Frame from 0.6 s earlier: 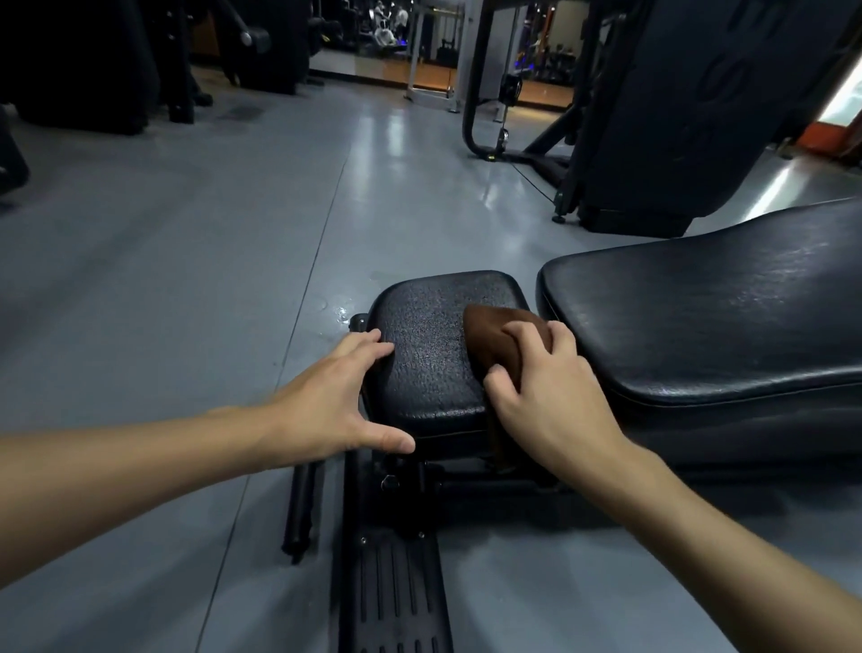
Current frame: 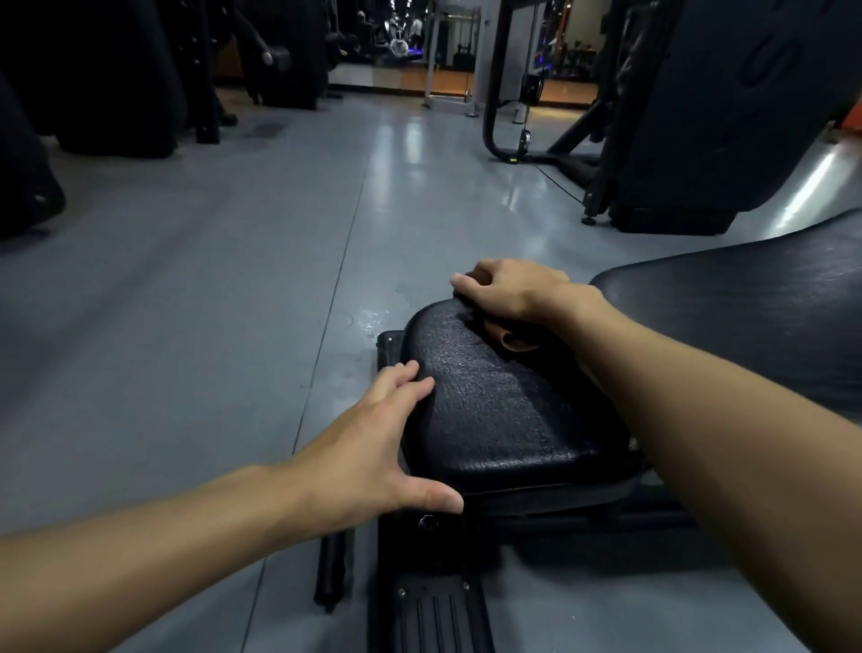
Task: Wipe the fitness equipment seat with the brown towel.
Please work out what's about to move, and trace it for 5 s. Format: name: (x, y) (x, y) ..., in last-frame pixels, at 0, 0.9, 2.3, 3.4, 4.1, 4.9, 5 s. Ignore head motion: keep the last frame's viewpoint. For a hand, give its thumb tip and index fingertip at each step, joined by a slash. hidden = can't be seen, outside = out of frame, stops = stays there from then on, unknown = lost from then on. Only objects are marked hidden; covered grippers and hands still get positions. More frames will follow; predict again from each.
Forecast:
brown towel: (509, 333) (464, 324) (477, 438) (628, 442) (609, 425) (540, 395) (504, 375)
left hand: (469, 507)/(439, 367) (464, 304)/(444, 303) (469, 503)/(456, 408) (666, 430)/(649, 405) (655, 391)/(629, 396) (471, 325)/(479, 278) (418, 355)/(441, 313)
right hand: (455, 277)/(472, 291) (515, 302)/(523, 279) (622, 321)/(618, 348) (690, 333)/(639, 312) (690, 331)/(648, 322) (561, 312)/(549, 266) (481, 385)/(477, 326)

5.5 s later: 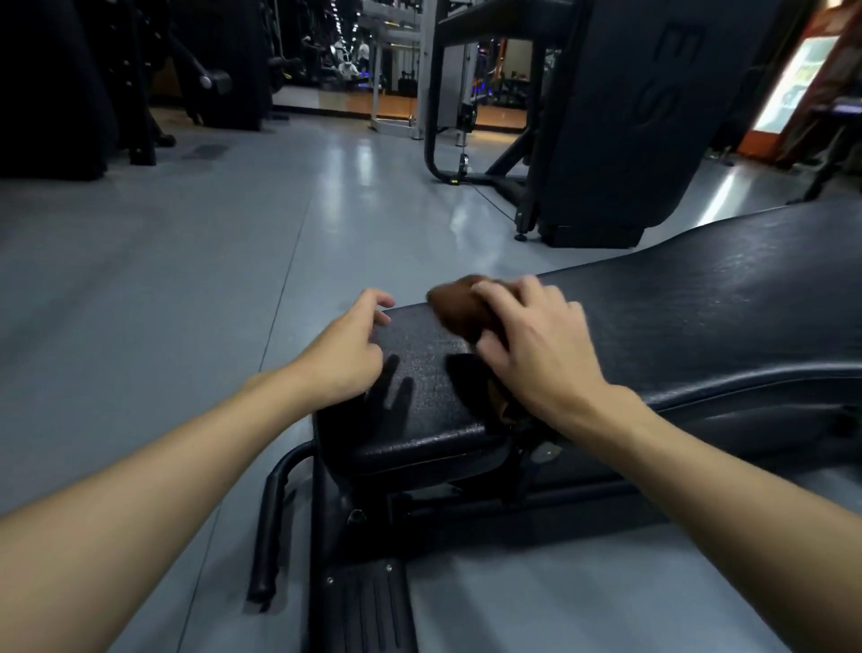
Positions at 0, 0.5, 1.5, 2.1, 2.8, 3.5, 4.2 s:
brown towel: (471, 316) (634, 279) (784, 281) outside hidden outside outside
left hand: (365, 347)/(394, 306) (549, 369)/(532, 334) (633, 328)/(632, 322) outside unknown
right hand: (482, 334)/(476, 286) (611, 288)/(604, 258) (745, 291)/(744, 271) outside unknown

